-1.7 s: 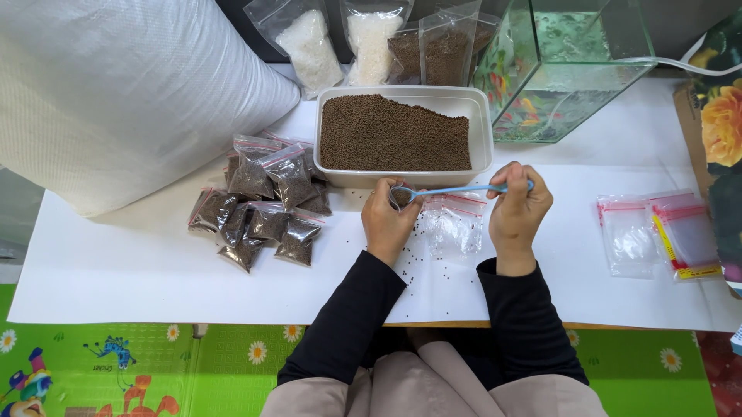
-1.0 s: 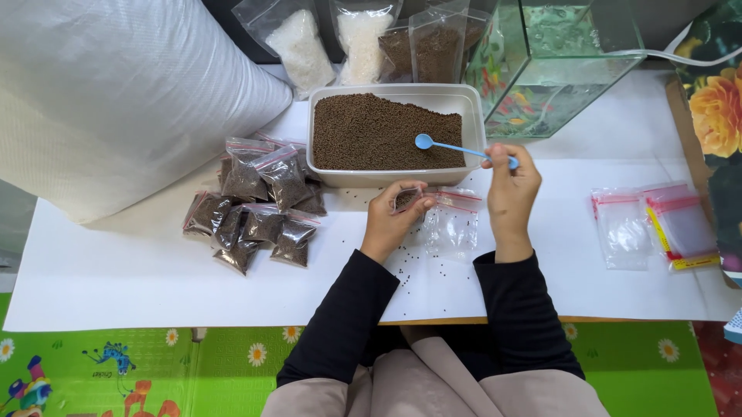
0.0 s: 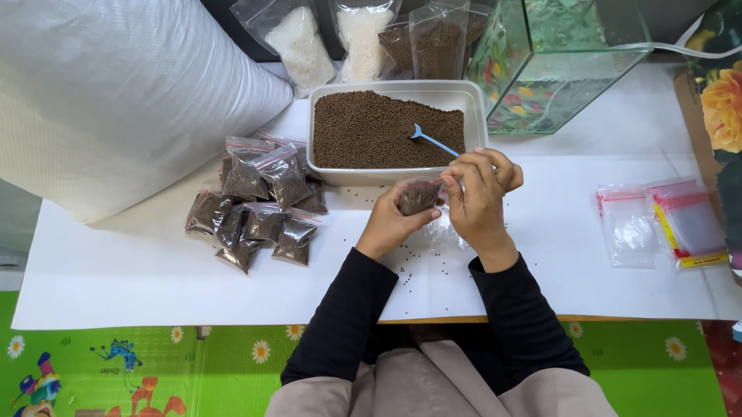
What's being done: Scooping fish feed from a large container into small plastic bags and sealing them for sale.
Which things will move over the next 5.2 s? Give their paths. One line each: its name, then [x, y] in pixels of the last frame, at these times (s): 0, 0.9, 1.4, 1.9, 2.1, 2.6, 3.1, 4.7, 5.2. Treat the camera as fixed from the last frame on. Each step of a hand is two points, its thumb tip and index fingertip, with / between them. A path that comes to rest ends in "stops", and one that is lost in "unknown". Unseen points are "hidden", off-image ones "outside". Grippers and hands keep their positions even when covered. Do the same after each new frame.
small zip bag full of brown pellets: [419, 197] [417, 194] [420, 200] [421, 201] [425, 204] [327, 167] [237, 179] [247, 212] [247, 212]
small clear zip bag: [441, 232] [441, 232] [441, 232] [441, 232] [441, 232] [441, 232] [441, 210] [424, 210] [450, 202]
left hand: [447, 214]/[435, 183] [401, 180]/[406, 180] [422, 192]/[419, 187] [424, 196]/[425, 192] [418, 187]/[427, 186] [339, 171]/[319, 163] [252, 188]/[213, 182] [485, 389]/[500, 398] [408, 257]/[407, 253]
right hand: [443, 174]/[447, 176] [435, 181]/[437, 185] [428, 189]/[426, 191] [429, 191]/[429, 192] [432, 187]/[437, 189] [443, 194]/[452, 206] [451, 210]/[452, 208] [419, 197]/[427, 197] [429, 191]/[431, 187]

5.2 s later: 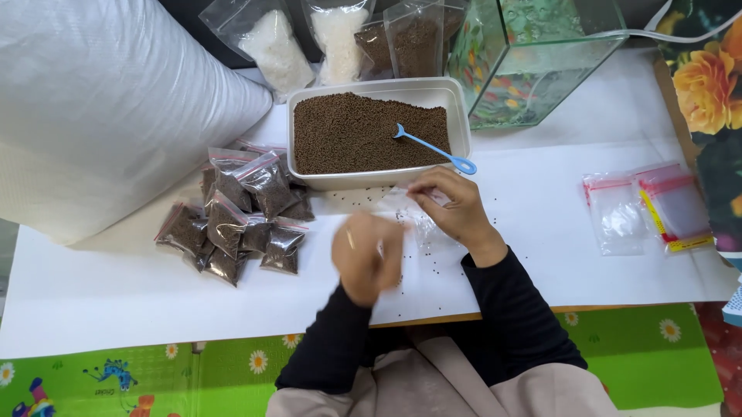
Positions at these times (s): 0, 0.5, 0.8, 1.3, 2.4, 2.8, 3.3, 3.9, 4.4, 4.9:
blue plastic spoon: [435, 149] [435, 149] [435, 149] [435, 149] [435, 149] [435, 149] [435, 149] [437, 147] [461, 130] [442, 154]
small clear zip bag: [417, 214] [407, 215] [404, 216] [411, 217] [413, 219] [403, 214] [401, 213] [396, 207] [391, 209] [384, 207]
left hand: [394, 262]/[392, 258] [390, 183]/[392, 187] [388, 188]/[379, 190] [407, 195]/[402, 193] [403, 199]/[401, 209] [410, 219]/[403, 168] [412, 209]/[406, 190] [414, 206]/[398, 183] [418, 202]/[401, 187] [410, 201]/[395, 186]
right hand: [410, 195]/[411, 190] [411, 195]/[407, 189] [408, 201]/[406, 197] [408, 206]/[409, 202] [421, 190]/[420, 191] [421, 201]/[402, 186] [402, 212]/[402, 196] [451, 158]/[467, 156] [491, 140]/[490, 128] [481, 144]/[475, 141]

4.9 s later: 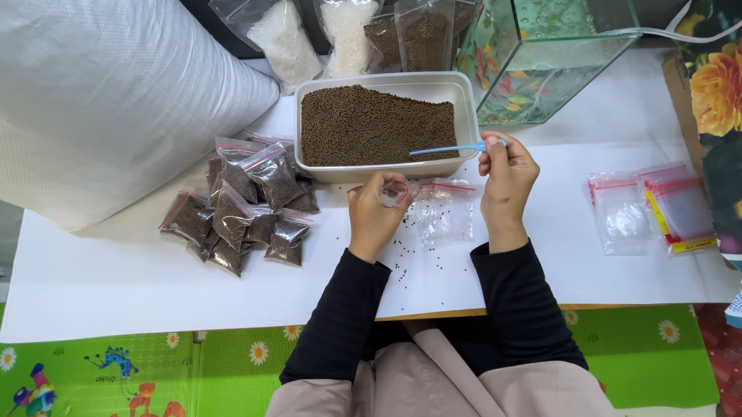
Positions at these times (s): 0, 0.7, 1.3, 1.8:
blue plastic spoon: [450, 148] [460, 141] [457, 173] [482, 143]
right hand: [491, 139]/[484, 136] [525, 134]/[517, 133] [507, 152]/[499, 154] [545, 140]/[533, 142]

